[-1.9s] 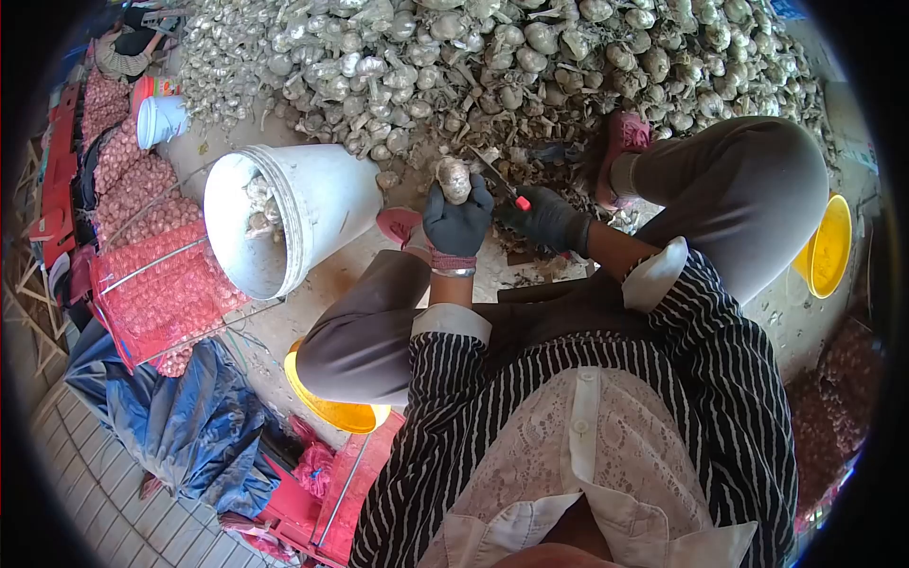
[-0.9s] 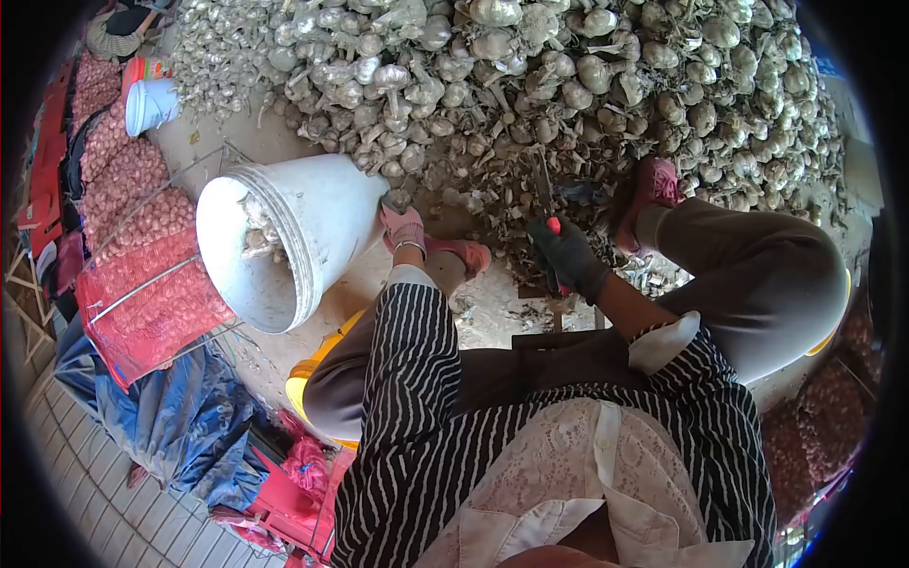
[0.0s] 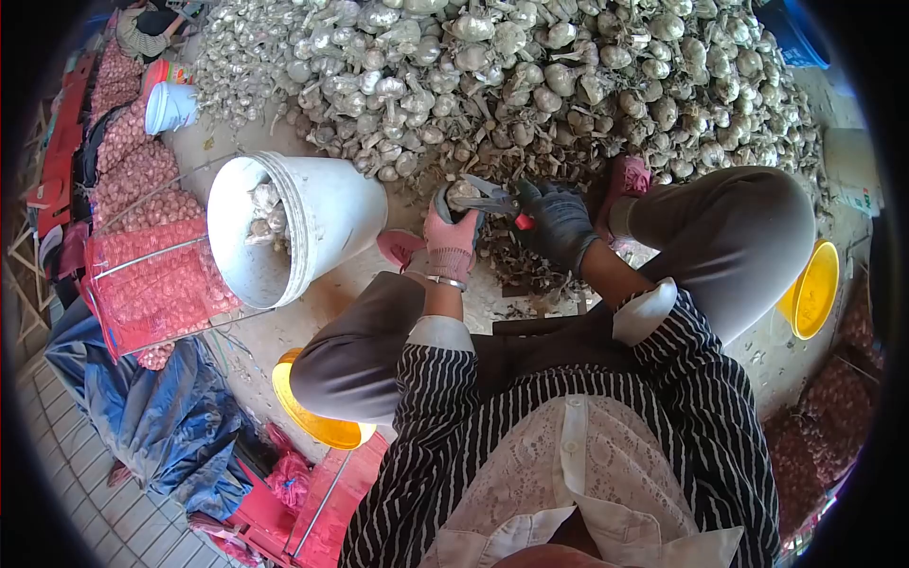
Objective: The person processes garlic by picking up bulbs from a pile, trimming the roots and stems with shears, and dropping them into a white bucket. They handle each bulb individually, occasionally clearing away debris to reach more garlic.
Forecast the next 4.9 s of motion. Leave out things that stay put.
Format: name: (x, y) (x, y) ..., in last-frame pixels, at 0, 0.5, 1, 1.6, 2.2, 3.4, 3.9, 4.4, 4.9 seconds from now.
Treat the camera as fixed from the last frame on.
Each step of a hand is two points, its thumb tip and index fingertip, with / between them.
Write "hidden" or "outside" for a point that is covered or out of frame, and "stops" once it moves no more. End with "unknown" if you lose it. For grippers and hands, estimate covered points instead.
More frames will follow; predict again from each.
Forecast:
red-handled shears: (504, 207) (521, 225) (520, 228) (539, 200) (524, 202) (531, 190) (524, 185) (511, 227) (542, 198)
garlic bulb: (460, 195) (481, 212) (441, 194) (304, 224) hidden hidden hidden hidden hidden
garlic bulb: hidden hidden hidden hidden hidden (462, 189) (460, 204) (473, 213) (379, 205)
left hand: (477, 205)/(452, 187) (499, 223)/(478, 201) (448, 212)/(455, 198) (321, 235)/(330, 198) (404, 153)/(413, 159) (468, 206)/(467, 195) (482, 226)/(469, 202) (494, 228)/(457, 196) (384, 225)/(371, 192)
right hand: (525, 229)/(526, 188) (540, 240)/(542, 228) (512, 251)/(523, 239) (522, 215)/(524, 227) (504, 215)/(508, 226) (517, 216)/(525, 203) (503, 229)/(507, 207) (531, 246)/(535, 219) (539, 218)/(545, 213)

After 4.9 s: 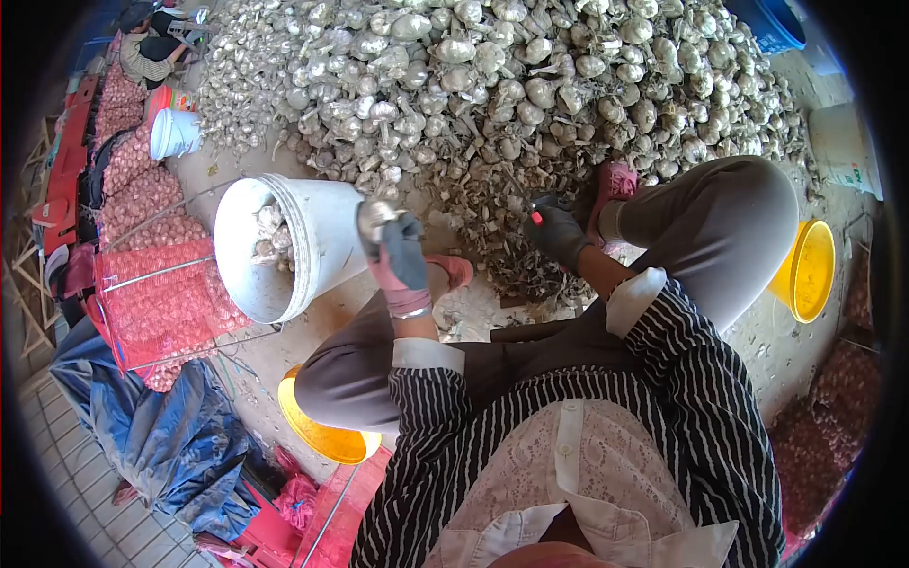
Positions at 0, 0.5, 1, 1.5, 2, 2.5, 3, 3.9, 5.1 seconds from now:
red-handled shears: (530, 207) (528, 186) (525, 178) (528, 191) (539, 193) (515, 235) (504, 227) (539, 178) (518, 235)
garlic bulb: hidden hidden (490, 151) (459, 206) (462, 215) (473, 230) (465, 229) hidden hidden
garlic bulb: hidden hidden hidden hidden hidden hidden hidden (452, 82) (474, 232)
left hand: (380, 236)/(367, 207) (448, 47)/(438, 63) (493, 167)/(471, 132) (441, 205)/(461, 192) (481, 228)/(449, 198) (494, 246)/(458, 211) (474, 247)/(446, 207) (462, 102)/(436, 79) (484, 247)/(469, 221)
right hand: (528, 226)/(534, 222) (513, 206)/(521, 204) (515, 205)/(524, 194) (507, 221)/(512, 219) (521, 218)/(526, 215) (531, 251)/(531, 226) (525, 241)/(528, 224) (523, 192)/(529, 194) (542, 249)/(535, 227)

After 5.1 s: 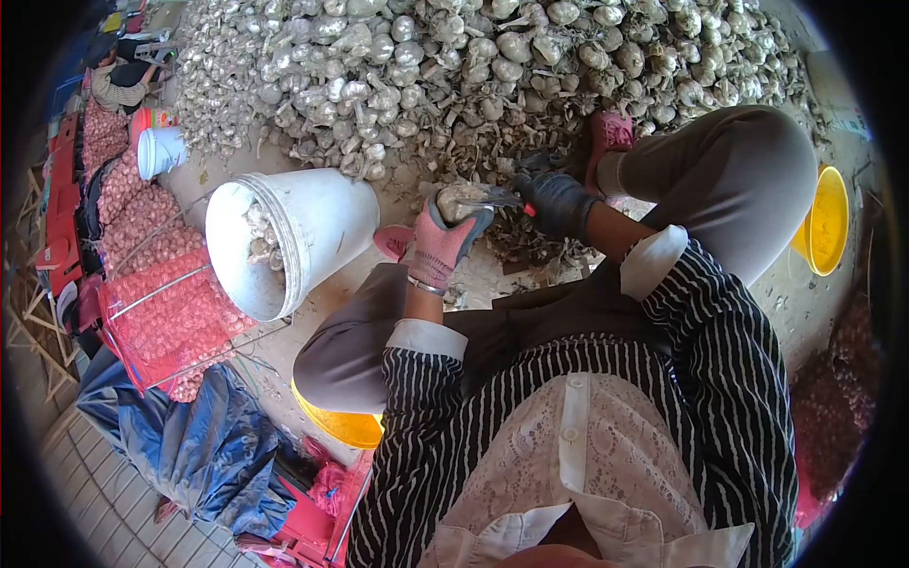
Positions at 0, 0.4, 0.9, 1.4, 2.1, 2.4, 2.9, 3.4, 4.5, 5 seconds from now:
red-handled shears: (507, 199) (515, 195) (492, 208) (506, 175) (515, 161) (504, 157) (475, 149) (493, 197) (499, 197) (513, 180)
garlic bulb: (459, 202) (481, 207) (429, 196) (426, 209) (207, 245) hidden hidden hidden hidden hidden
garlic bulb: hidden hidden hidden hidden hidden (351, 94) (401, 128) (445, 202) (451, 196) (460, 188)
left hand: (470, 216)/(452, 190) (477, 229)/(474, 213) (417, 225)/(435, 190) (415, 238)/(437, 197) (294, 195)/(300, 172) (354, 88)/(355, 94) (406, 136)/(398, 119) (463, 216)/(436, 182) (464, 210)/(443, 182) (468, 203)/(461, 181)
right hand: (534, 211)/(524, 188) (518, 207)/(520, 194) (485, 237)/(484, 224) (484, 208)/(492, 214) (492, 182)/(496, 193) (486, 174)/(488, 190) (488, 171)/(494, 132) (517, 211)/(497, 166) (518, 207)/(516, 175) (511, 198)/(516, 184)

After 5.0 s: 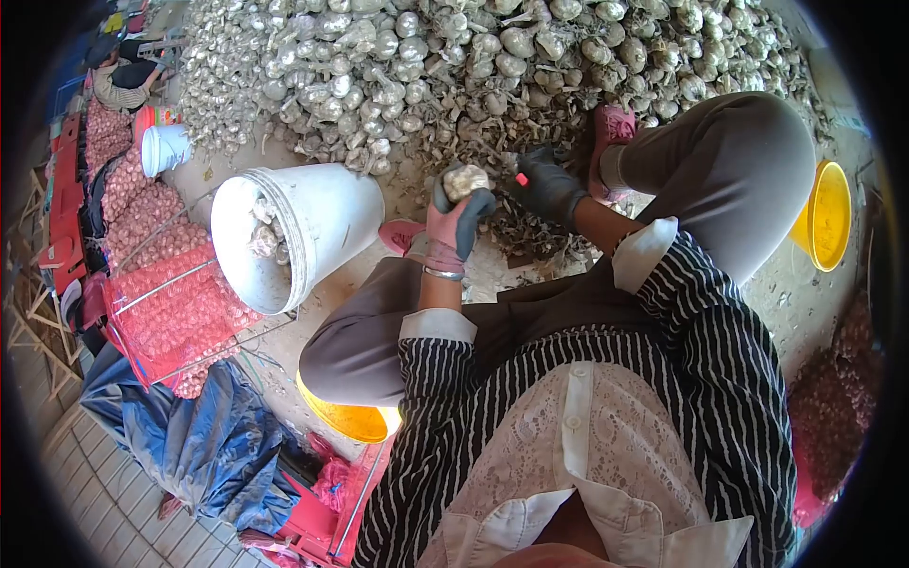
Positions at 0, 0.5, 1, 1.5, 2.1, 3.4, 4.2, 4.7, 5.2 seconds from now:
red-handled shears: (517, 173) (506, 180) (508, 159) (512, 145) (491, 142) (493, 194) (514, 179) (500, 162) (497, 155)
garlic bulb: (464, 182) (445, 183) (424, 201) hidden hidden hidden hidden hidden hidden
garlic bulb: hidden hidden hidden hidden (433, 118) (450, 188) (276, 233) hidden hidden
garlic bulb: hidden hidden hidden hidden hidden hidden hidden (409, 84) (438, 119)
left hand: (473, 196)/(465, 174) (448, 200)/(451, 178) (427, 218)/(411, 184) (379, 105)/(386, 108) (448, 128)/(420, 123) (471, 200)/(435, 178) (305, 236)/(304, 200) (423, 86)/(402, 89) (429, 116)/(432, 114)
right hand: (515, 191)/(520, 178) (497, 209)/(509, 204) (496, 198)/(492, 190) (495, 167)/(498, 173) (496, 167)/(510, 142) (514, 217)/(515, 187) (509, 195)/(519, 186) (491, 181)/(502, 179) (489, 181)/(504, 171)

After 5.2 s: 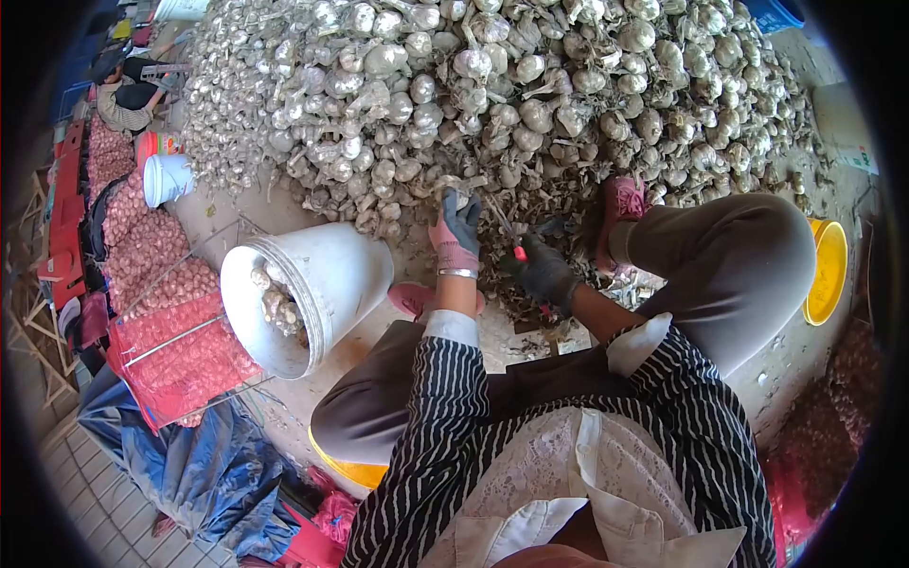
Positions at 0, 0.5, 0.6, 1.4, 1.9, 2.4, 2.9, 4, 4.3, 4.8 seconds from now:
red-handled shears: (511, 236) (514, 254) (523, 244) (505, 283) (526, 252) (501, 283) (505, 279) (500, 251) (498, 236) (504, 268)
garlic bulb: (453, 195) (459, 234) (440, 240) (467, 272) (485, 267) (464, 275) (467, 269) hidden hidden hidden
garlic bulb: hidden hidden hidden hidden hidden hidden hidden (391, 180) (443, 211) (458, 265)
left hand: (445, 193)/(446, 186) (436, 237)/(479, 241) (424, 242)/(456, 236) (480, 290)/(448, 263) (491, 286)/(469, 262) (475, 295)/(451, 267) (465, 294)/(452, 270) (399, 181)/(386, 183) (441, 226)/(440, 213) (470, 288)/(445, 249)
right hand: (504, 264)/(517, 250) (513, 279)/(520, 268) (516, 274)/(522, 265) (521, 301)/(524, 271) (522, 271)/(527, 262) (514, 298)/(520, 274) (498, 298)/(505, 296) (494, 270)/(504, 265) (497, 263)/(510, 242) (522, 299)/(522, 259)

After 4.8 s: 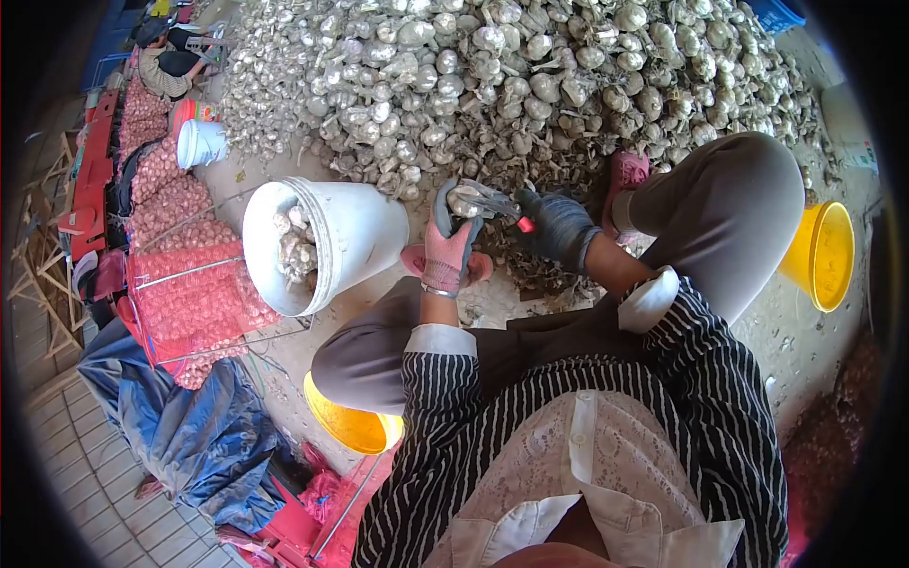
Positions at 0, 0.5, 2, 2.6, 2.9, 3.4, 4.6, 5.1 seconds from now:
red-handled shears: (507, 209) (509, 222) (516, 187) (543, 175) (532, 181) (505, 181) (515, 202) (496, 220)
garlic bulb: (464, 200) (463, 210) (486, 207) (271, 232) hidden hidden hidden hidden
garlic bulb: hidden hidden hidden hidden (431, 135) (447, 155) (448, 197) (464, 206)
left hand: (473, 223)/(454, 186) (463, 230)/(464, 201) (471, 214)/(476, 202) (307, 225)/(318, 197) (422, 130)/(424, 137) (454, 157)/(445, 158) (454, 205)/(453, 195) (485, 219)/(447, 200)
right hand: (523, 239)/(525, 203) (524, 237)/(523, 198) (495, 218)/(500, 217) (516, 193)/(516, 195) (512, 192)/(515, 202) (508, 203)/(523, 186) (516, 228)/(521, 206) (516, 238)/(518, 204)

